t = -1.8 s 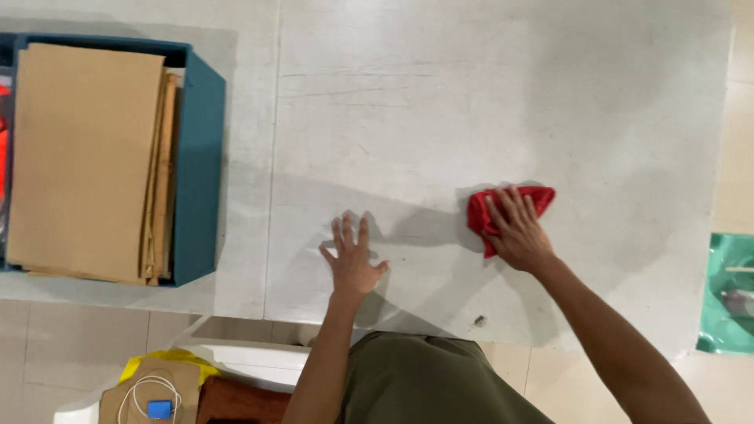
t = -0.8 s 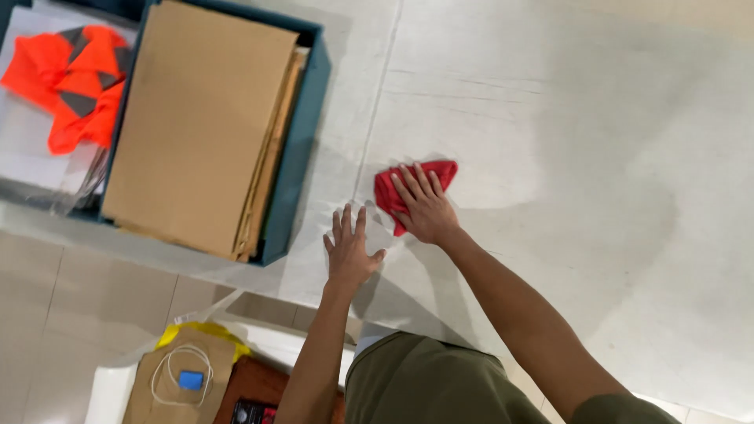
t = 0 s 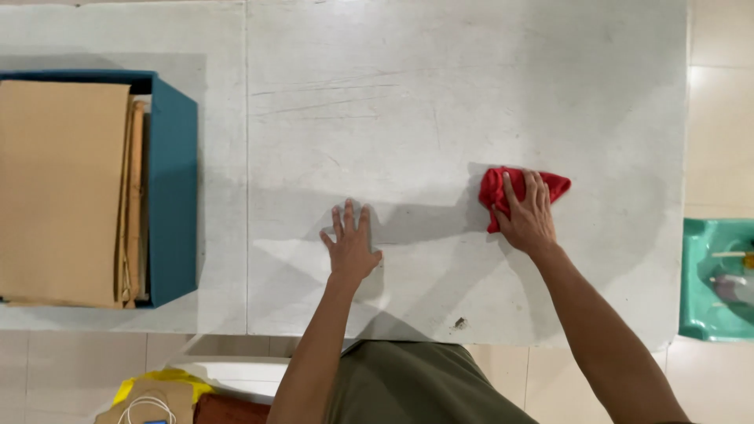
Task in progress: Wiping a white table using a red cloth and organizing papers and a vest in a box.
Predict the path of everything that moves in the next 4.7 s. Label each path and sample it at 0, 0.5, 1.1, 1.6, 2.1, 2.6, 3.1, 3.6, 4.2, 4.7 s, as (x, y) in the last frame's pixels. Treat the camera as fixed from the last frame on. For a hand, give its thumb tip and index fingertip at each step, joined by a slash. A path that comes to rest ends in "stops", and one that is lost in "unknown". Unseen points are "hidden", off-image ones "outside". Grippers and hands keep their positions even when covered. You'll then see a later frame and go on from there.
red cloth: (517, 192) (425, 172) (252, 183) (423, 196) (514, 308) (616, 307) (608, 304) (627, 260) (663, 171) (664, 110)
left hand: (381, 256)/(364, 207) (295, 272)/(256, 234) (292, 275)/(256, 236) (295, 273)/(263, 238) (428, 311)/(405, 279) (485, 331)/(450, 284) (480, 330)/(447, 286) (534, 288)/(498, 271) (632, 262)/(571, 250) (596, 260)/(556, 256)
right hand: (493, 212)/(503, 175) (403, 192)/(413, 156) (241, 208)/(232, 171) (399, 208)/(416, 175) (492, 324)/(503, 291) (587, 320)/(608, 286) (601, 341)/(592, 304) (637, 291)/(611, 264) (662, 197)/(643, 168) (684, 136)/(649, 119)

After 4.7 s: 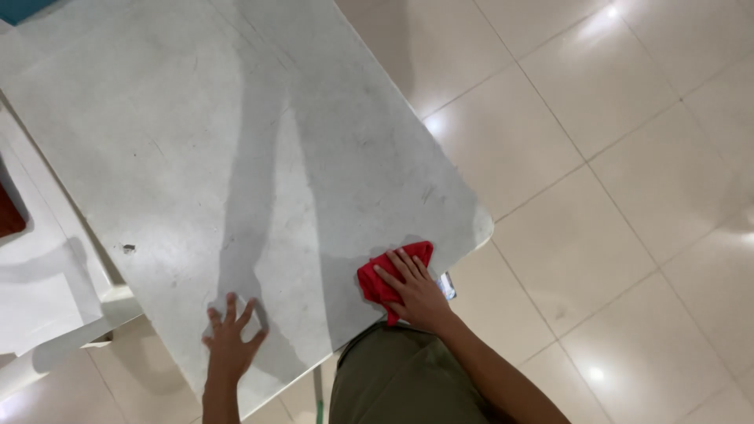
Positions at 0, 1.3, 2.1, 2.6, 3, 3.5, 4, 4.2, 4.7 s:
red cloth: (394, 273) (423, 204) (394, 163) (356, 102) (290, 2) outside (301, 39) (342, 99) (376, 158)
left hand: (270, 332)/(252, 299) (450, 204)/(428, 201) (409, 176)/(376, 188) (403, 158)/(388, 188) (395, 146)/(391, 180) (397, 136)/(389, 174) (396, 140)/(388, 170) (401, 144)/(387, 169) (407, 150)/(385, 185)
right hand: (387, 305)/(375, 265) (447, 210)/(414, 196) (422, 181)/(384, 185) (377, 112)/(352, 117) (303, 13)/(282, 13) outside (324, 51)/(296, 55) (362, 100)/(339, 115) (402, 144)/(390, 169)

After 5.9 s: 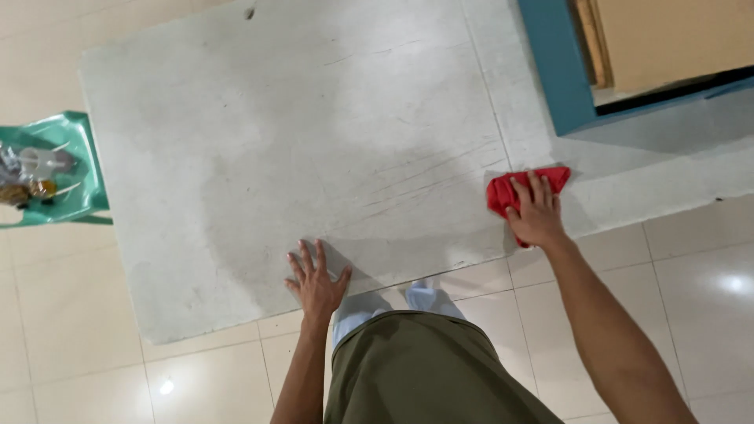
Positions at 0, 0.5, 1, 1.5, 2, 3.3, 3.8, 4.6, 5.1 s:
red cloth: (523, 194) (439, 198) (271, 237) (294, 217) (443, 201) (256, 236) (482, 167) (304, 167) (498, 152)
left hand: (350, 270)/(315, 240) (337, 270)/(306, 236) (257, 288)/(214, 253) (266, 282)/(236, 236) (295, 279)/(274, 236) (266, 273)/(232, 235) (286, 251)/(259, 209) stops
right hand: (506, 208)/(515, 176) (426, 222)/(429, 190) (278, 268)/(256, 243) (289, 242)/(281, 212) (425, 209)/(441, 179) (265, 268)/(243, 243) (463, 177)/(483, 151) (305, 193)/(291, 167) (477, 166)/(498, 140)

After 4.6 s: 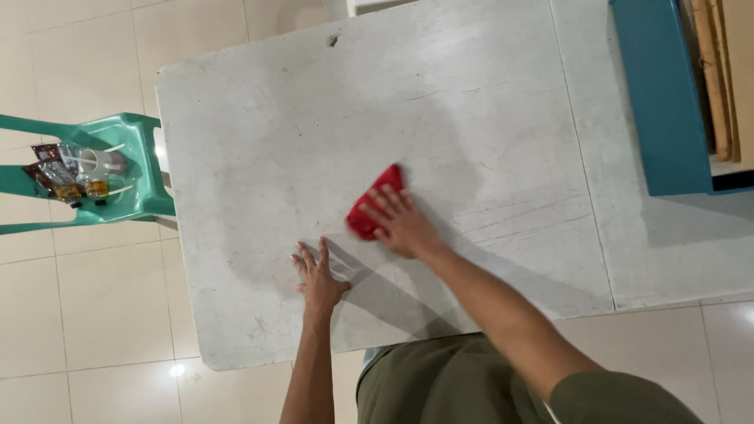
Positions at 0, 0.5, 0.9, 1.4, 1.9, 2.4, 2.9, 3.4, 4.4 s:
red cloth: (376, 204) (582, 206) (428, 231) (399, 171) (508, 98) (388, 235) (463, 298) (557, 275) (591, 266)
left hand: (353, 289)/(321, 238) (352, 288)/(320, 237) (371, 283)/(330, 230) (368, 284)/(327, 229) (366, 284)/(326, 229) (366, 283)/(326, 229) (361, 288)/(324, 240) (513, 353)/(503, 318) (538, 325)/(501, 287)
right hand: (375, 231)/(363, 203) (557, 218)/(582, 192) (420, 259)/(418, 229) (396, 194)/(388, 165) (483, 113)/(505, 85) (385, 265)/(374, 236) (451, 327)/(451, 295) (536, 296)/(547, 264) (583, 294)/(581, 262)

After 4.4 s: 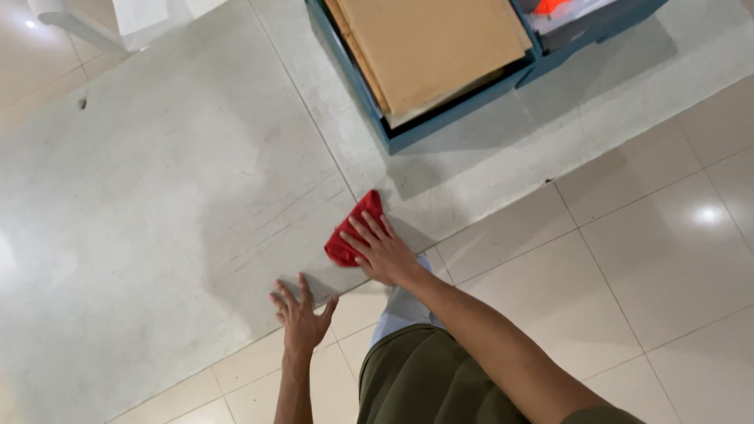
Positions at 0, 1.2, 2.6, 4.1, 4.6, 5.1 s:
red cloth: (356, 231) (432, 188) (741, 29) (434, 201) (396, 212) (412, 213)
left hand: (338, 298)/(300, 274) (407, 226)/(378, 210) (465, 223)/(426, 216) (414, 252)/(376, 222) (395, 257)/(376, 221) (403, 257)/(376, 221)
right hand: (358, 258)/(345, 230) (428, 214)/(416, 189) (712, 39)/(729, 12) (439, 230)/(419, 194) (402, 248)/(382, 214) (423, 243)/(396, 213)

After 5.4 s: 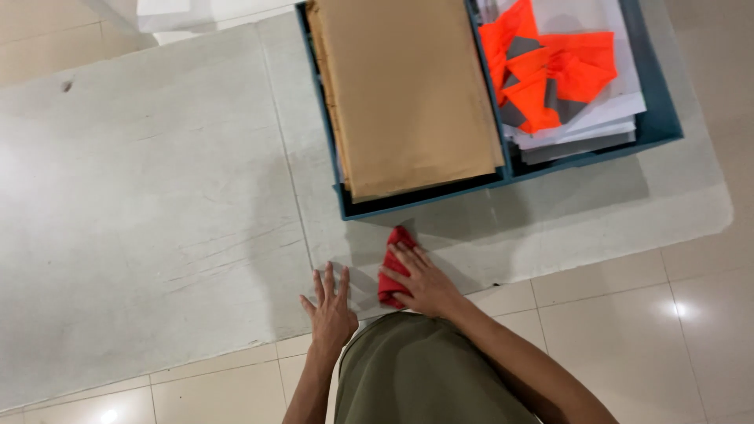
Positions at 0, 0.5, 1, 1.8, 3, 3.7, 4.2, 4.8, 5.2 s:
red cloth: (397, 267) (552, 228) (696, 207) (489, 257) (500, 244) (562, 216) (586, 248) (716, 201) (647, 200)
left hand: (344, 314)/(343, 267) (428, 293)/(431, 248) (443, 288)/(441, 245) (384, 309)/(357, 272) (355, 307)/(343, 265) (454, 293)/(441, 253) (513, 274)/(488, 238) (505, 272)/(476, 240) (501, 274)/(474, 241)
right hand: (395, 300)/(380, 270) (535, 249)/(539, 219) (669, 209)/(687, 183) (487, 289)/(474, 257) (476, 263)/(493, 231) (545, 230)/(561, 204) (567, 264)/(588, 236) (692, 217)/(712, 187) (641, 228)/(635, 191)

